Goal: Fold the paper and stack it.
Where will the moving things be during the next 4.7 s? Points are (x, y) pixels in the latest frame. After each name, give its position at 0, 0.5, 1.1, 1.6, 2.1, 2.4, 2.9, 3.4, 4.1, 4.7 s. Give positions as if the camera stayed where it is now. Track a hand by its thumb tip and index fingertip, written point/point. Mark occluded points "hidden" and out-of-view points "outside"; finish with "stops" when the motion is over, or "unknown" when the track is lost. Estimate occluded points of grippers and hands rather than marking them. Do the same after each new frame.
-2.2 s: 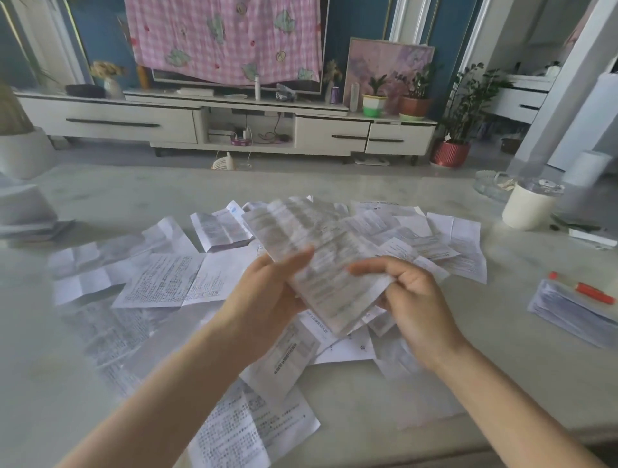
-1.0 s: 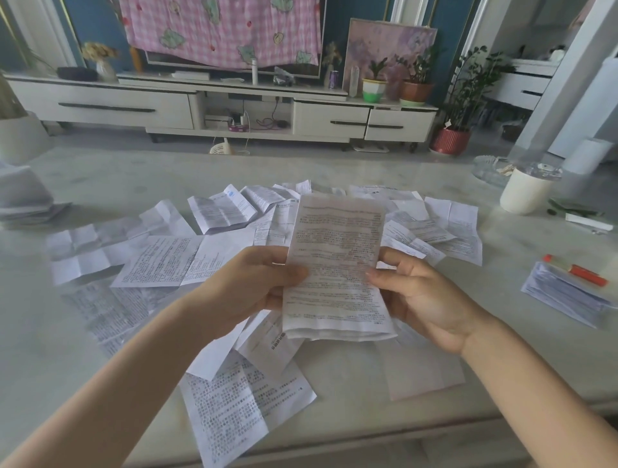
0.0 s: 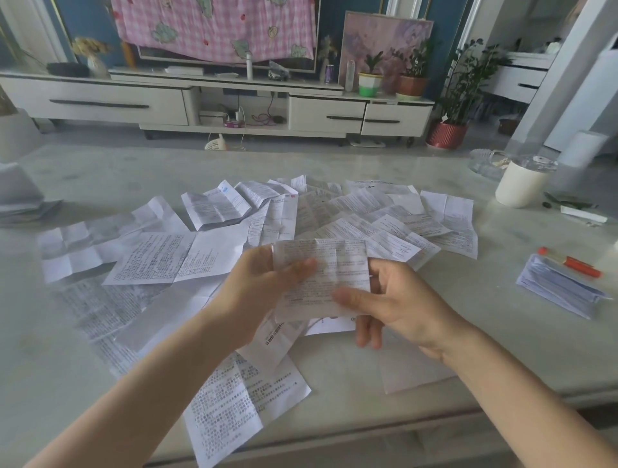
printed paper leaflet: (322, 278) (368, 265) (587, 239) outside (603, 286) (601, 287) outside stops
small white paper slip: (425, 226) (425, 226) (425, 226) (425, 226) (425, 226) (425, 226) (425, 226) (428, 231) (471, 179) (463, 238)
left hand: (314, 263)/(326, 260) (328, 245)/(347, 248) (435, 189)/(442, 224) (555, 209)/(553, 224) (528, 270)/(510, 267) (527, 269)/(509, 263) (516, 219)/(505, 234) (432, 243)/(406, 233) (483, 205)/(450, 193) (434, 188)/(454, 229)
right hand: (330, 288)/(331, 284) (375, 227)/(361, 273) (498, 210)/(500, 249) outside (576, 295)/(590, 290) (572, 294)/(595, 287) (611, 253)/(616, 257) (533, 233)/(519, 232) (475, 191)/(483, 183) (498, 186)/(496, 209)

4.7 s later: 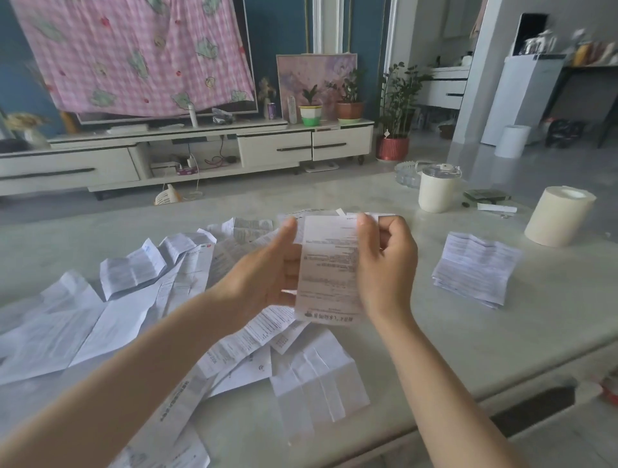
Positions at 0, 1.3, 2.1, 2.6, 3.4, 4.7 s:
printed paper leaflet: (477, 265) (477, 265) (477, 265) (477, 265) (477, 265) (467, 255)
small white paper slip: (332, 268) (327, 283) (348, 285) (529, 221) (472, 283) (438, 275)
stack of folded papers: (469, 290) (469, 290) (469, 290) (469, 290) (469, 290) (444, 268)
left hand: (301, 225)/(334, 258) (308, 265)/(318, 267) (334, 246)/(330, 271) (428, 220)/(434, 227) (451, 247)/(444, 248) (433, 275)/(421, 259)
right hand: (364, 211)/(365, 233) (331, 275)/(331, 262) (364, 265)/(367, 270) (551, 240)/(558, 241) (490, 288)/(494, 292) (460, 281)/(465, 240)

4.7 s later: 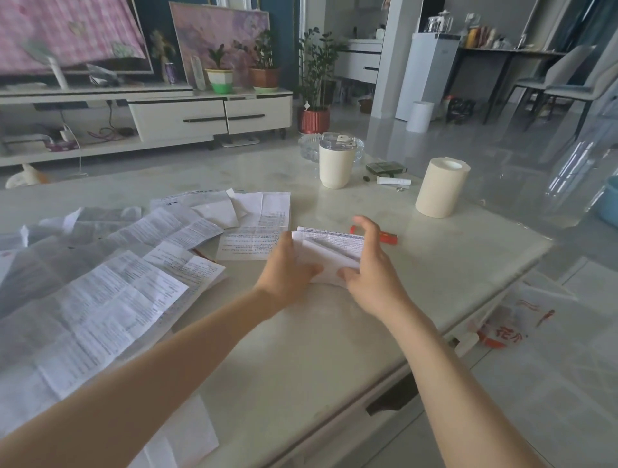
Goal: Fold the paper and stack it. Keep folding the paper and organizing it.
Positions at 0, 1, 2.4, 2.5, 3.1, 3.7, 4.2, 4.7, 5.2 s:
stack of folded papers: (328, 253) (358, 266) (360, 250) stops
paper leaflet with bold title: (256, 224) (256, 224) (256, 178) (221, 170) (67, 318) outside outside (145, 286) (342, 302)
left hand: (318, 261)/(305, 244) (339, 241)/(340, 243) (211, 182)/(218, 184) (198, 182)/(200, 179) (37, 310)/(19, 294) outside outside (139, 297)/(147, 283) (309, 300)/(310, 305)
right hand: (345, 265)/(348, 219) (380, 235)/(390, 230) (298, 216)/(290, 200) (266, 211)/(276, 193) (83, 317)/(73, 300) (41, 356)/outside (85, 336)/outside (218, 269)/(196, 260) (366, 295)/(365, 281)

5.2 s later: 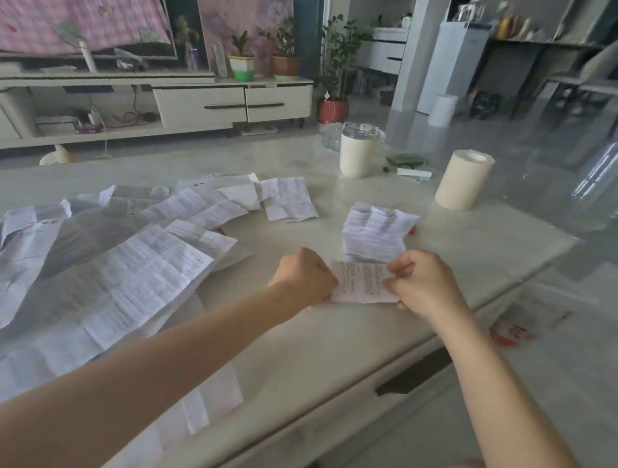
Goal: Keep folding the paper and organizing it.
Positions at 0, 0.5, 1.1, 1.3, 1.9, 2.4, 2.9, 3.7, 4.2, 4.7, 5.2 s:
paper leaflet with bold title: (364, 282) (351, 278) (351, 278) (351, 278) (351, 278) (351, 278) (351, 278) (351, 278) (351, 278) (351, 278) (361, 310)
small printed paper leaflet: (288, 198) (288, 198) (287, 184) (297, 174) (176, 261) (86, 324) (90, 336) (188, 280) (402, 212) (377, 286) (369, 287)
left hand: (329, 281)/(330, 285) (296, 224)/(299, 215) (293, 212)/(287, 204) (265, 168)/(270, 161) (133, 260)/(144, 265) (28, 329)/(23, 355) outside/(6, 339) (154, 270)/(163, 277) (336, 192)/(343, 206) (336, 275)/(339, 287) (357, 288)/(349, 266)
right hand: (384, 280)/(384, 266) (393, 239)/(392, 241) (330, 207)/(326, 207) (320, 201)/(333, 175) (190, 235)/(192, 240) (98, 316)/(87, 320) (100, 320)/(66, 321) (217, 266)/(218, 261) (420, 227)/(426, 223) (392, 280)/(393, 275) (384, 288)/(390, 270)

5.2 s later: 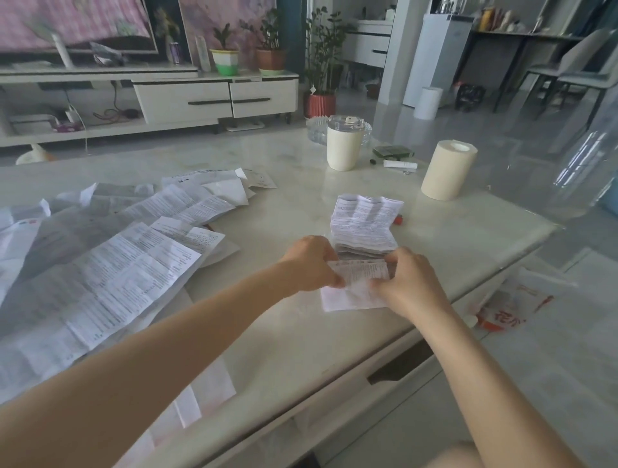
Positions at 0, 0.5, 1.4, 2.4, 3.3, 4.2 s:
paper leaflet with bold title: (350, 300) (313, 306) (297, 306) (296, 317) (316, 289) (350, 275)
small printed paper leaflet: (357, 278) (318, 289) (299, 287) (298, 310) (314, 294) (350, 284)
left hand: (345, 279)/(337, 258) (311, 264)/(316, 271) (283, 243)/(285, 256) (326, 261)/(311, 273) (314, 243)/(323, 258) (316, 269)/(315, 276)
right hand: (372, 279)/(378, 260) (321, 271)/(315, 269) (333, 260)/(339, 248) (319, 284)/(324, 282) (320, 254)/(333, 257) (383, 261)/(382, 280)

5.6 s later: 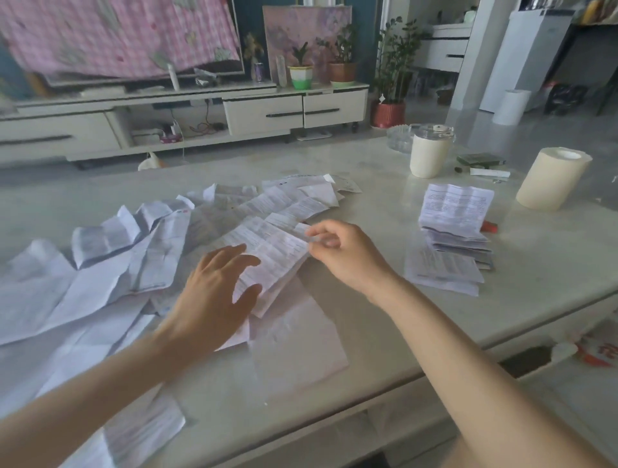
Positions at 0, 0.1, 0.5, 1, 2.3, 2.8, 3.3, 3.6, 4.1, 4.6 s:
long printed paper sheet: (261, 256) (245, 260) (222, 261) (160, 194) (179, 291) (198, 258) (199, 264) (200, 271) (177, 378) (125, 359)
left hand: (256, 280)/(257, 257) (254, 300)/(237, 261) (232, 318)/(210, 241) (138, 235)/(148, 256) (149, 297)/(159, 285) (149, 259)/(183, 269) (170, 272)/(179, 283) (172, 284)/(184, 286) (181, 294)/(173, 293) (139, 277)/(131, 281)
right hand: (307, 240)/(300, 234) (290, 248)/(283, 245) (273, 228)/(262, 225) (198, 190)/(188, 156) (230, 260)/(193, 265) (206, 239)/(210, 241) (204, 251)/(213, 247) (219, 244)/(221, 254) (160, 326)/(173, 324) (196, 298)/(206, 296)

